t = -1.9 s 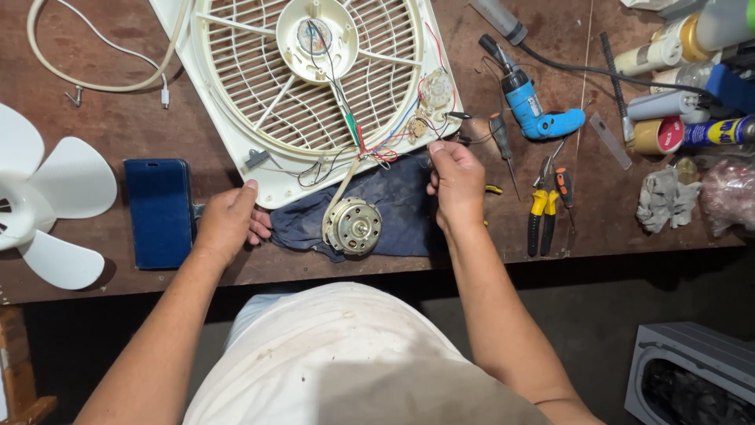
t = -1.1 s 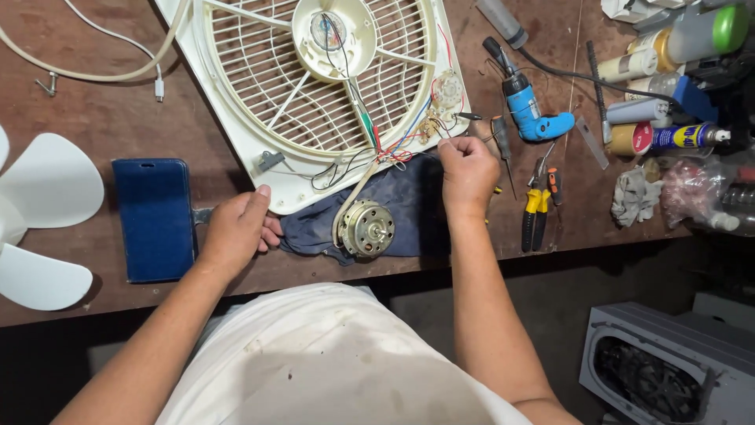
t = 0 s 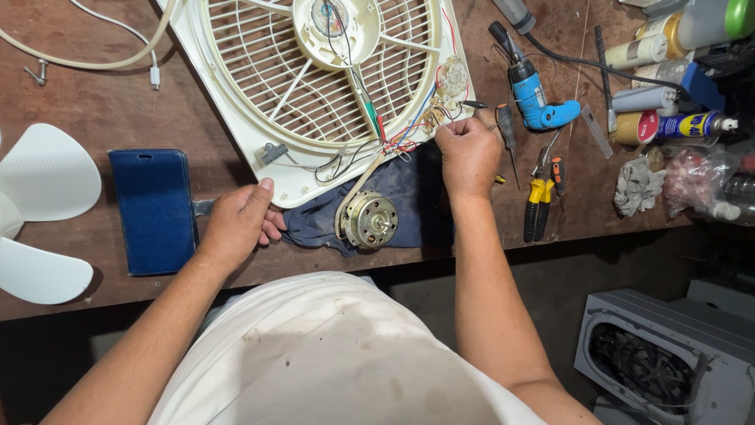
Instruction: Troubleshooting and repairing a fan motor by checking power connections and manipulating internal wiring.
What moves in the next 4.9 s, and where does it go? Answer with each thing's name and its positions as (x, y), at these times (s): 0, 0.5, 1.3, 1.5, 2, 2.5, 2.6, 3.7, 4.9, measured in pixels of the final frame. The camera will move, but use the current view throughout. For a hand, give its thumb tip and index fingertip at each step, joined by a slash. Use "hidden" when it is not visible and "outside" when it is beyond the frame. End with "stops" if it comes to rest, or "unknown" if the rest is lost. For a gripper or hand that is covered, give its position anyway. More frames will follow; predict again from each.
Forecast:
thin black wire: (444, 113) (444, 114) (444, 113) (444, 113) (443, 108) (431, 140) (432, 142) (408, 163) (414, 168)
left hand: (268, 180)/(282, 208) (268, 179)/(282, 208) (267, 179)/(281, 210) (267, 178)/(281, 211) (267, 180)/(280, 214) (272, 182)/(282, 215) (273, 183)/(283, 216) (374, 231)/(380, 229) (398, 145)/(387, 144)
right hand: (444, 128)/(445, 130) (445, 131)/(447, 133) (445, 132)/(447, 133) (445, 132)/(447, 134) (444, 130)/(446, 132) (443, 128)/(444, 129) (444, 134)/(444, 135) (423, 166)/(424, 168) (434, 161)/(432, 164)

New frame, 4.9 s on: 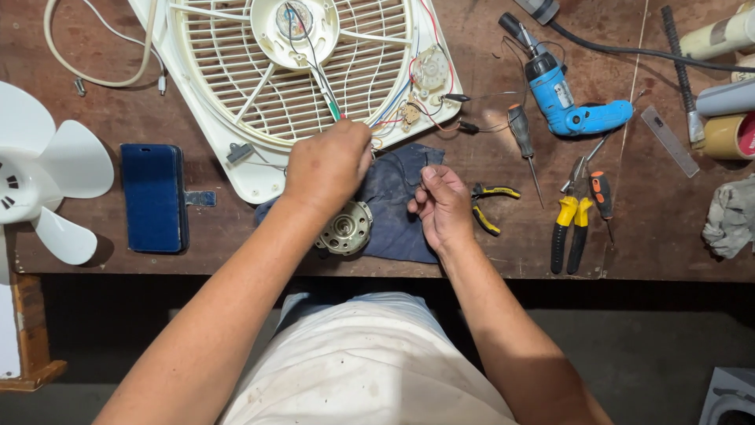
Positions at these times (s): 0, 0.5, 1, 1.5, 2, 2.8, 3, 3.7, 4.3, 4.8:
left hand: (371, 147)/(361, 147) (318, 179)/(318, 171) (253, 228)/(252, 255) (252, 215)/(253, 253) stops

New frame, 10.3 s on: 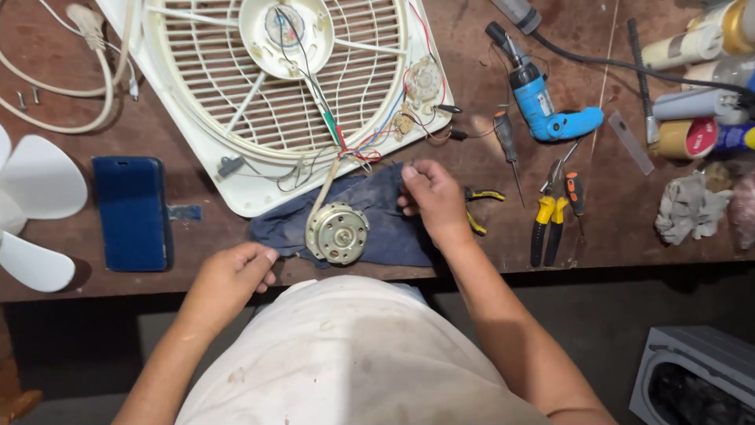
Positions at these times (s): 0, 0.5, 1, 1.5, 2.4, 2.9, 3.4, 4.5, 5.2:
thin black wire: (393, 175) (391, 182) (385, 186) (390, 190) (405, 158) (396, 175) (390, 184) (397, 172) (396, 172)
left hand: (268, 256)/(279, 261) (391, 184)/(386, 174) (365, 190)/(347, 198) (360, 194)/(347, 199) (302, 264)/(294, 282) stops
right hand: (407, 171)/(407, 167) (396, 181)/(395, 176) (400, 188)/(397, 183) (403, 190)/(401, 185) (412, 175)/(409, 169) (409, 182)/(406, 183) (409, 187)/(408, 199) (426, 176)/(414, 191) (432, 181)/(422, 179)

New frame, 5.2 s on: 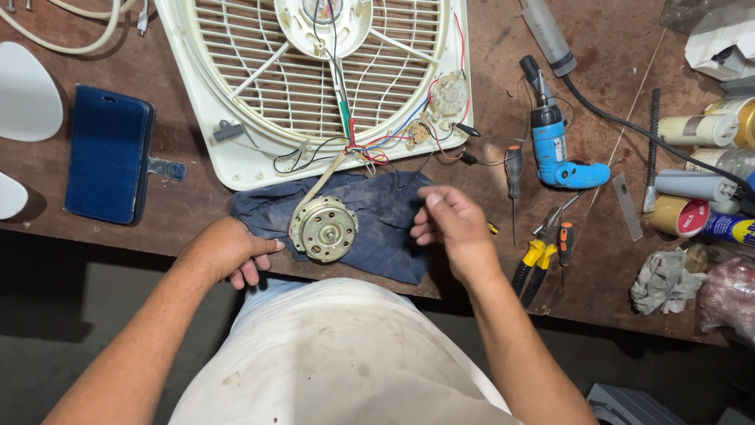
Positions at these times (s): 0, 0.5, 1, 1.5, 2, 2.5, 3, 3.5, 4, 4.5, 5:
small yellow and black wire cutters: (492, 228) (492, 228) (492, 228) (471, 232) (433, 192) (400, 144) (376, 123) (390, 135) (403, 133) (402, 135) (396, 130)
left hand: (278, 249)/(267, 267) (277, 249)/(267, 266) (278, 250)/(268, 267) (277, 249)/(268, 266) (276, 247)/(267, 265) (266, 242)/(262, 263) (244, 246)/(252, 254) (232, 191)/(234, 218) (231, 181)/(234, 219) stops
right hand: (431, 198)/(422, 194) (406, 222)/(398, 222) (407, 223)/(400, 224) (454, 258)/(480, 214) (424, 205)/(443, 184) (405, 163)/(443, 166) (396, 140)/(412, 164) (425, 116)/(436, 152) (428, 111)/(440, 150) (424, 116)/(424, 152) (415, 133)/(417, 157)

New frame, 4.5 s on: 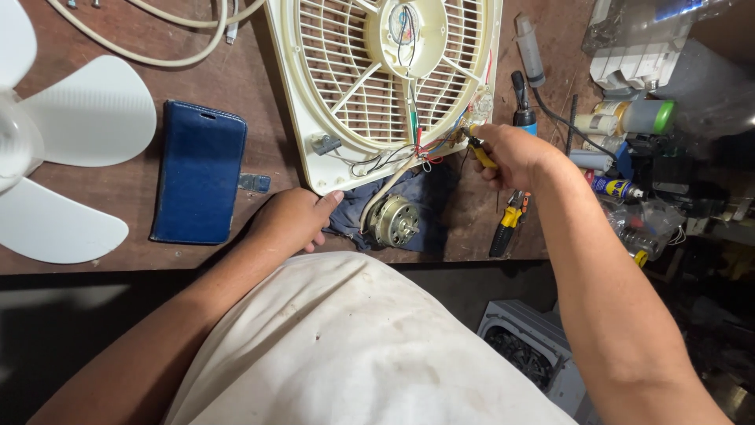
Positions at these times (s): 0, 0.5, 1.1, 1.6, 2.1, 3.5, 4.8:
small yellow and black wire cutters: (479, 148) (475, 144) (475, 159) (479, 167) (465, 206) (454, 215) (454, 215)
left hand: (336, 193)/(326, 225) (336, 194)/(327, 227) (340, 197)/(328, 227) (340, 197)/(329, 229) (337, 219)/(326, 237) (436, 201)/(431, 201) (451, 196)/(444, 187)
right hand: (476, 127)/(470, 154) (472, 142)/(468, 159) (468, 147)/(462, 165) (466, 162)/(464, 179) (452, 214)/(459, 210) (455, 155)/(451, 140) (475, 159)/(469, 146)

